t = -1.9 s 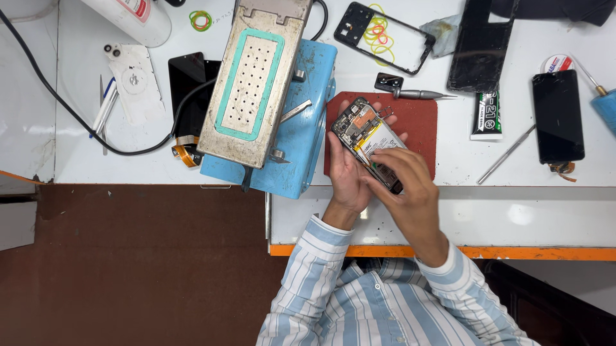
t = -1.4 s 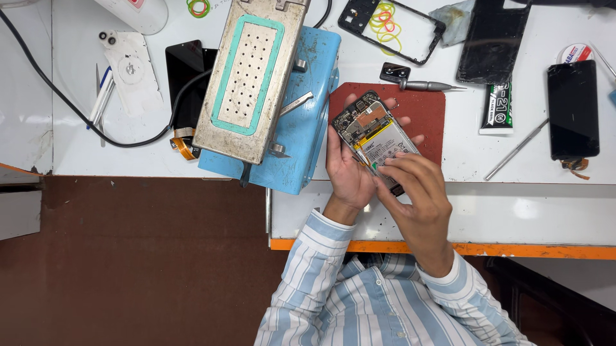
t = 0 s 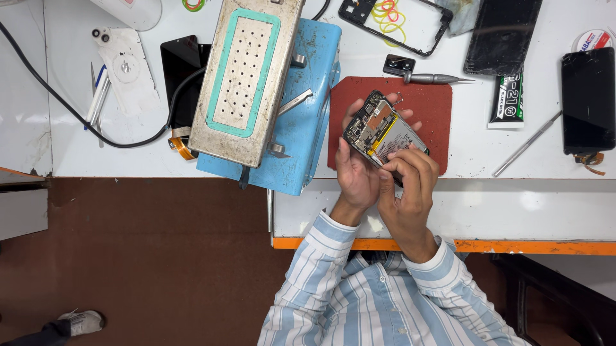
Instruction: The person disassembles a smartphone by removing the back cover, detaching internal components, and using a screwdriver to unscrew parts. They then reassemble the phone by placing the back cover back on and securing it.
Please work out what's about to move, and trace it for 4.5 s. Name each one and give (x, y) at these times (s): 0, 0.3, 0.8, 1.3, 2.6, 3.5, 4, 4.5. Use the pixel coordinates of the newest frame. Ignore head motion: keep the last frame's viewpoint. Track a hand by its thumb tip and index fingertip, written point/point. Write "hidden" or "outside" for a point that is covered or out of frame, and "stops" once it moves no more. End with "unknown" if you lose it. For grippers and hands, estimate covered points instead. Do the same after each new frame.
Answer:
opened smartphone with exposed battery: (386, 137) (387, 136) (388, 138) (395, 157) (398, 150) (411, 150) stops
left hand: (338, 137)/(362, 101) (341, 139)/(365, 102) (338, 137)/(366, 102) (331, 141)/(365, 112) (334, 130)/(370, 103) (383, 134)/(417, 107) (367, 130)/(410, 102) (364, 146)/(405, 114)
right hand: (379, 167)/(386, 164) (382, 166)/(388, 165) (372, 177)/(389, 170) (387, 206)/(413, 196) (463, 185)/(466, 181) (406, 159)/(412, 151) (415, 192)/(426, 184) (398, 200)/(406, 175)

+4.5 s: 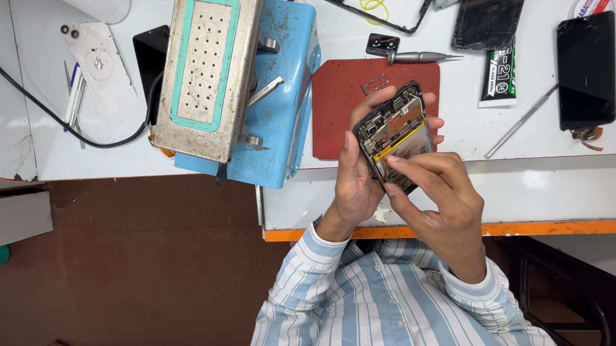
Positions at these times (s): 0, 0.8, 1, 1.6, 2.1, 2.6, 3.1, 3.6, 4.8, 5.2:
opened smartphone with exposed battery: (398, 140) (402, 141) (403, 142) (394, 156) (383, 153) (383, 150) (376, 133) (352, 136) (378, 134) (375, 135)
slim silver metal pry tool: (522, 121) (522, 121) (522, 121) (522, 121) (522, 121) (522, 121) (522, 121) (522, 121) (530, 138) (470, 179)
left hand: (348, 134)/(390, 98) (365, 149)/(407, 109) (366, 150)/(408, 110) (338, 181)/(385, 144) (322, 187)/(350, 140) (323, 183)/(348, 136) (313, 121)/(344, 79) (300, 124)/(327, 87) (326, 109)/(363, 76) (322, 115)/(357, 82)
right hand: (388, 188)/(395, 162) (390, 182)/(393, 168) (390, 183)/(395, 174) (383, 200)/(391, 191) (377, 198)/(395, 180) (380, 196)/(392, 185) (446, 156)/(450, 148) (514, 143)/(503, 123) (515, 132)/(543, 130) (443, 166)/(473, 167)

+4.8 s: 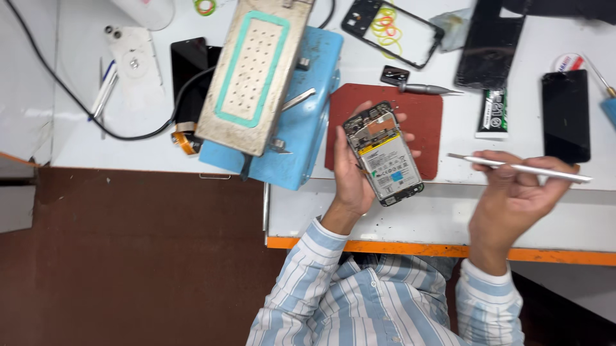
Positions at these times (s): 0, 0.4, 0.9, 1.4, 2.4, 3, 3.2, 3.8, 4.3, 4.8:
opened smartphone with exposed battery: (383, 154) (380, 154) (381, 155) (381, 152) (374, 147) (376, 147) (378, 145) (381, 145) (377, 143) (375, 145)
slim silver metal pry tool: (520, 168) (468, 199) (461, 201) (433, 225) (399, 226) (403, 224) (440, 228) (414, 227) (388, 223) (386, 219)
left hand: (338, 127)/(373, 101) (334, 132)/(368, 106) (336, 133)/(371, 107) (333, 131)/(367, 103) (327, 147)/(342, 101) (326, 150)/(337, 103) (321, 144)/(346, 95) (328, 144)/(358, 95) (327, 147)/(339, 100) (329, 149)/(335, 107)
right hand: (506, 163)/(531, 164) (441, 188)/(468, 191) (435, 191)/(457, 190) (405, 216)/(425, 218) (378, 221)/(387, 220) (382, 223)/(389, 222) (409, 220)/(425, 217) (389, 218)/(401, 214) (370, 221)/(371, 221) (368, 218)/(368, 221)

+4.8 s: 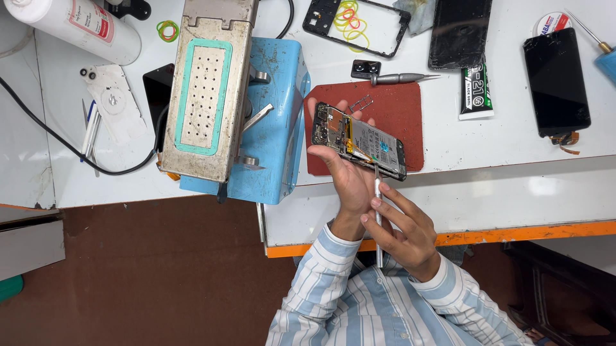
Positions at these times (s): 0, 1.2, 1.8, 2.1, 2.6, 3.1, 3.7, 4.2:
opened smartphone with exposed battery: (360, 142) (380, 151) (385, 151) (388, 152) (377, 147) (379, 146) (372, 137) (369, 138)
slim silver metal pry tool: (378, 217) (500, 115) stops
left hand: (312, 154)/(315, 109) (335, 118)/(389, 91) (348, 120)/(393, 95) (355, 122)/(402, 99) (329, 123)/(371, 89) (345, 138)/(376, 92) (338, 126)/(363, 82) (336, 120)/(354, 82)
right hand: (365, 216)/(363, 219) (409, 149)/(414, 137) (401, 142)/(401, 128) (404, 146)/(410, 132) (383, 179)/(391, 157) (384, 186)/(388, 157) (380, 181)/(387, 165) (374, 183)/(378, 170)

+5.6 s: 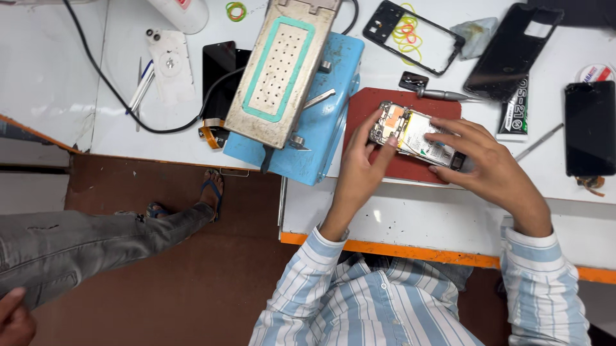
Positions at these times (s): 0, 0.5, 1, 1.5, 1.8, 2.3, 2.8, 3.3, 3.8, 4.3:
opened smartphone with exposed battery: (419, 136) (414, 139) (406, 140) stops
slim silver metal pry tool: (535, 144) (535, 144) (535, 144) (535, 144) (535, 144) (522, 155) (471, 168) (447, 194) (422, 201) (451, 207)
left hand: (393, 138)/(382, 110) (399, 153)/(414, 135) (416, 138)/(420, 135) (418, 143)/(427, 128) (411, 149)/(428, 132) (410, 150)/(440, 126) (404, 152)/(436, 126) (411, 150)/(439, 127) (407, 152)/(434, 128) (403, 155)/(438, 125)
right hand: (434, 176)/(426, 138) (440, 172)/(447, 128) (434, 178)/(445, 134) (432, 173)/(448, 127) (446, 166)/(459, 133) (526, 161)/(520, 149) (453, 173)/(455, 162) (436, 192)/(434, 181) (415, 211)/(412, 200) (439, 207)/(441, 200)

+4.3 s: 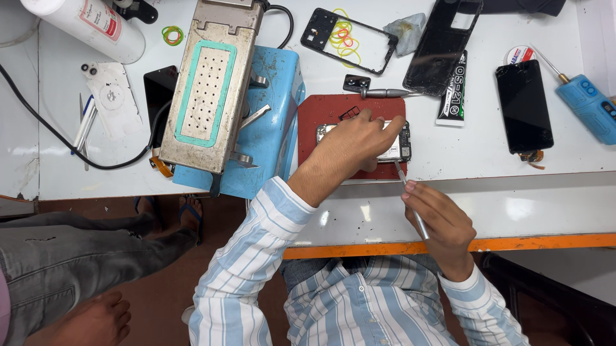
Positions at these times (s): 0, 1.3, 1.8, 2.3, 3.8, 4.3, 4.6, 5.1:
slim silver metal pry tool: (411, 200) (422, 184) (395, 198) (392, 194) (464, 130) stops
left hand: (366, 154)/(393, 121) (370, 150)/(390, 122) (367, 151)/(391, 122) (371, 154)/(384, 129) (373, 157)/(394, 118) (374, 154)/(385, 123) (377, 158)/(398, 105) (357, 171)/(331, 117)
right hand: (404, 201)/(404, 194) (409, 181)/(407, 170) (395, 205)/(389, 194) (390, 208)/(386, 194) (389, 168)/(406, 121) (390, 163)/(397, 124) (392, 158)/(392, 127) (395, 157)/(385, 131)

